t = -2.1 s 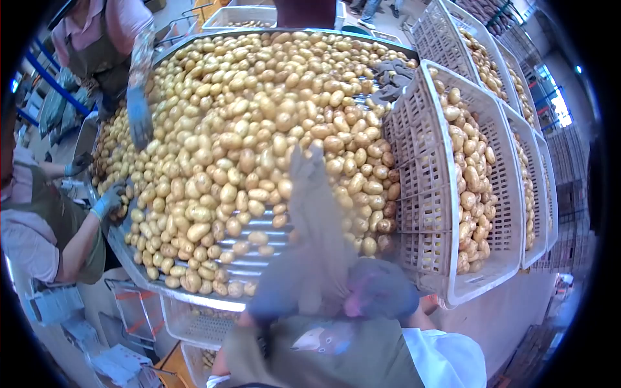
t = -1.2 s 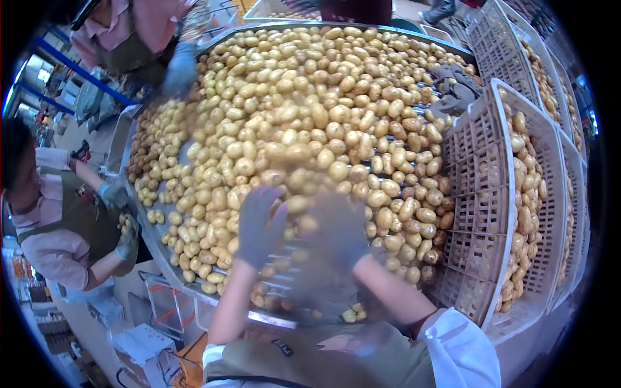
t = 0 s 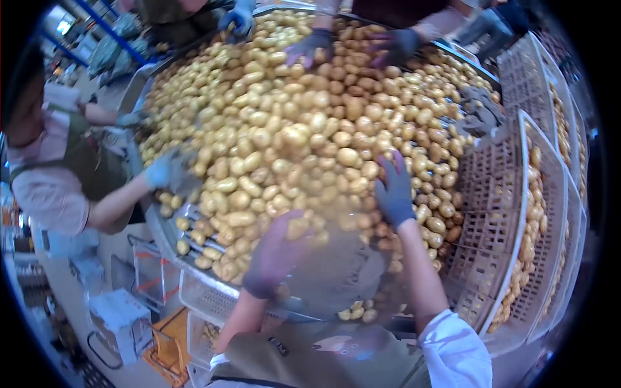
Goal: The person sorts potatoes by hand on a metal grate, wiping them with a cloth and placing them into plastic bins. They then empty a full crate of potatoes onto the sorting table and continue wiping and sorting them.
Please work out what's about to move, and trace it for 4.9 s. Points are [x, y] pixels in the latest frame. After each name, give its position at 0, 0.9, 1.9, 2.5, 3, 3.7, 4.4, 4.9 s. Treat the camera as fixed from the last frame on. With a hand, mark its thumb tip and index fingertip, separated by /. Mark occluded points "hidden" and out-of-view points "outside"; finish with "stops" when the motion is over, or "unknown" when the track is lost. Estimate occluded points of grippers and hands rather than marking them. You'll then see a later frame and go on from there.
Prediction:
grey-brown cloth: [335, 272] [335, 272] [335, 272] [350, 283] [270, 200] [285, 186] [327, 189] [391, 212]
greenish-yellow potato: [298, 229] [136, 332] hidden hidden hidden hidden hidden hidden
small round potato: hidden [260, 318] [231, 340] hidden hidden hidden hidden hidden
left hand: [292, 233]/[303, 218] [139, 335]/[133, 327] [222, 336]/[233, 322] [329, 307]/[317, 284] [250, 165]/[240, 145] [282, 174]/[271, 149] [320, 192]/[315, 162] [369, 217]/[393, 206]
right hand: [381, 180]/[383, 159] [261, 307]/[249, 302] [248, 335]/[235, 307] [397, 275]/[396, 265] [286, 126]/[293, 103] [292, 145]/[291, 127] [335, 142]/[340, 134] [416, 194]/[422, 191]

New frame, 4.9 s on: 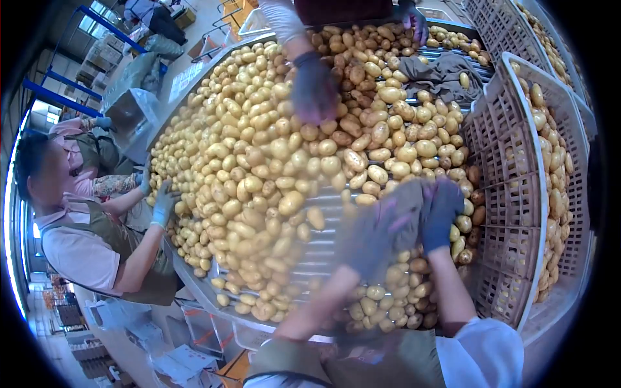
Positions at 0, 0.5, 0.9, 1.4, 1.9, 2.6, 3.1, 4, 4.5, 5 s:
grey-brown cloth: [403, 218] [329, 278] [344, 288] [354, 298] [317, 338] [388, 329] [384, 305] [351, 339] [370, 331] [352, 344]
left hand: [380, 231]/[400, 214] [329, 293]/[314, 267] [337, 293]/[322, 270] [269, 279]/[253, 264] [279, 244]/[248, 230] [259, 382]/[245, 362] outside outside outside/[290, 381] outside/[296, 386]
right hand: [423, 191]/[429, 185] [328, 238]/[332, 235] [378, 299]/[384, 276] [427, 294]/[412, 257] [332, 367]/[342, 332] outside/[411, 365] [384, 378]/[398, 355] outside outside outside

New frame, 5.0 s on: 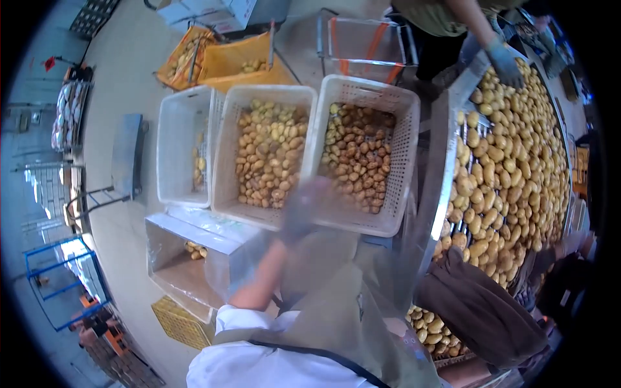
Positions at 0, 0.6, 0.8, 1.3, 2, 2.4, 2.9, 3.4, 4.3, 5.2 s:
grey-brown cloth: [480, 312] [480, 286] [483, 284] [477, 315] [529, 282] [523, 233] [513, 242] [502, 247] stops
left hand: [324, 202]/[329, 195] [298, 196]/[295, 193] [284, 184]/[275, 178] [331, 91]/[331, 77] [563, 226]/[561, 222] [540, 232]/[548, 221] [520, 241]/[529, 236] [491, 261]/[496, 256] [500, 233]/[495, 231] [491, 204]/[497, 184]

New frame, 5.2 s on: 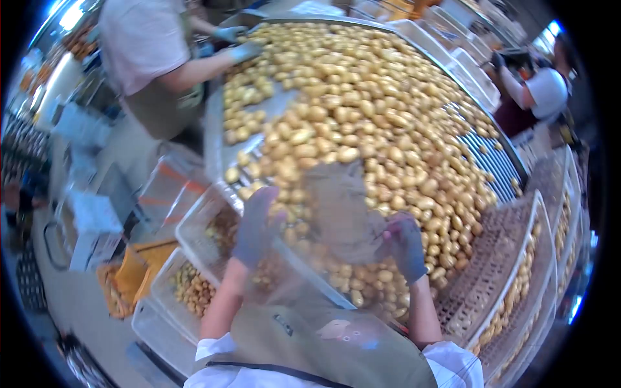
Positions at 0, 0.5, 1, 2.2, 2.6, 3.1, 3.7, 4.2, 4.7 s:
grey-brown cloth: [342, 211] [407, 220] [389, 238] [397, 232] stops
handful of small brown potatoes: hidden hidden hidden [400, 188] [404, 196] [292, 272] hidden hidden hidden
small yellow potato: hidden hidden hidden hidden hidden hidden hidden [336, 231] [197, 299]
left hand: [280, 215]/[271, 195] [378, 235]/[372, 232] [351, 284]/[351, 278] [340, 195]/[346, 175] [343, 191]/[347, 171] [244, 257]/[239, 232] [341, 222]/[341, 207] [341, 248]/[328, 218] [200, 301]/[196, 288]
right hand: [390, 234]/[395, 228] [450, 211]/[450, 207] [384, 165]/[379, 159] [396, 175]/[384, 167] [411, 180]/[392, 169] [293, 271]/[282, 252] [369, 208]/[368, 192] [347, 244]/[345, 214] [305, 249]/[304, 220]

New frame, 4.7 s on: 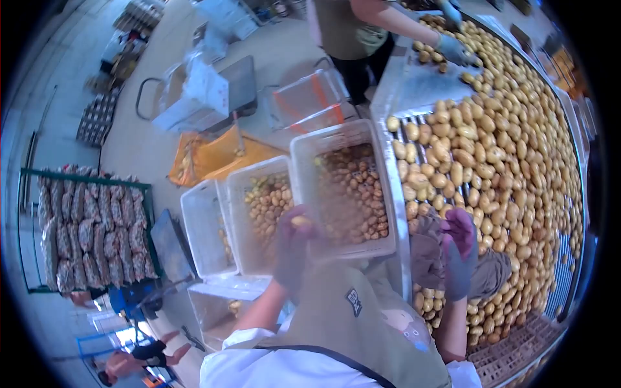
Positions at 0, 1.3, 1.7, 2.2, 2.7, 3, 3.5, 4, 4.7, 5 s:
grey-brown cloth: [456, 264] [544, 251] [537, 238] [529, 243] [518, 256] [505, 256] [515, 244] [487, 294] [488, 289] [480, 281]
oval golden potato: hidden hidden hidden hidden hidden hidden hidden hidden [536, 262] [509, 244]
left hand: [307, 227]/[306, 211] [540, 182]/[537, 182] [547, 226]/[554, 214] [538, 222]/[544, 208] [528, 229]/[533, 222] [493, 235]/[499, 229] [503, 225]/[506, 217] [482, 288]/[491, 283] [490, 293]/[502, 280] [508, 250]/[510, 239]
right hand: [445, 240]/[456, 213] [565, 290]/[566, 292] [561, 220]/[565, 220] [554, 217]/[562, 217] [548, 231]/[555, 235] [511, 219]/[522, 211] [511, 186]/[529, 185] [535, 276]/[538, 266] [534, 262]/[533, 256] [528, 270]/[531, 268]

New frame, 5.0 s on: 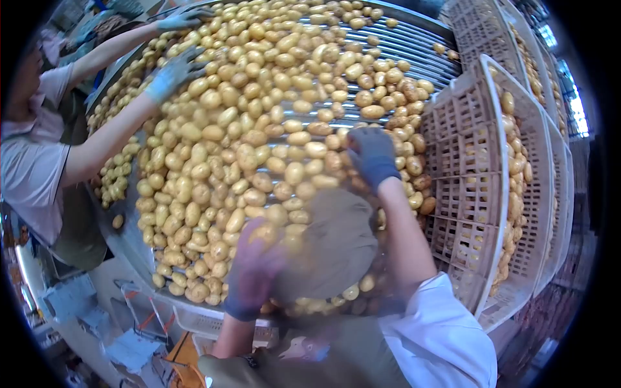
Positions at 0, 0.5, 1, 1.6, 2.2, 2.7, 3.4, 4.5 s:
grey-brown cloth: [332, 244] [332, 244] [332, 244] [332, 244] [332, 244] [332, 244] [332, 244] [218, 104]
oval golden potato: [264, 235] [220, 280] [209, 377] outside hidden hidden hidden hidden
blemished yellow potato: hidden hidden hidden [228, 344] [235, 367] [241, 370] outside hidden
left hand: [265, 248]/[263, 222] [232, 301]/[217, 271] [205, 382]/[202, 367] outside outside [252, 375]/[230, 366] outside [148, 120]/[134, 101]
right hand: [345, 152]/[345, 141] [351, 148]/[360, 146] [332, 155]/[327, 141] [217, 336]/[215, 343] [222, 359]/[225, 365] [229, 370]/[237, 371] [238, 335]/[228, 319] [256, 15]/[263, 11]

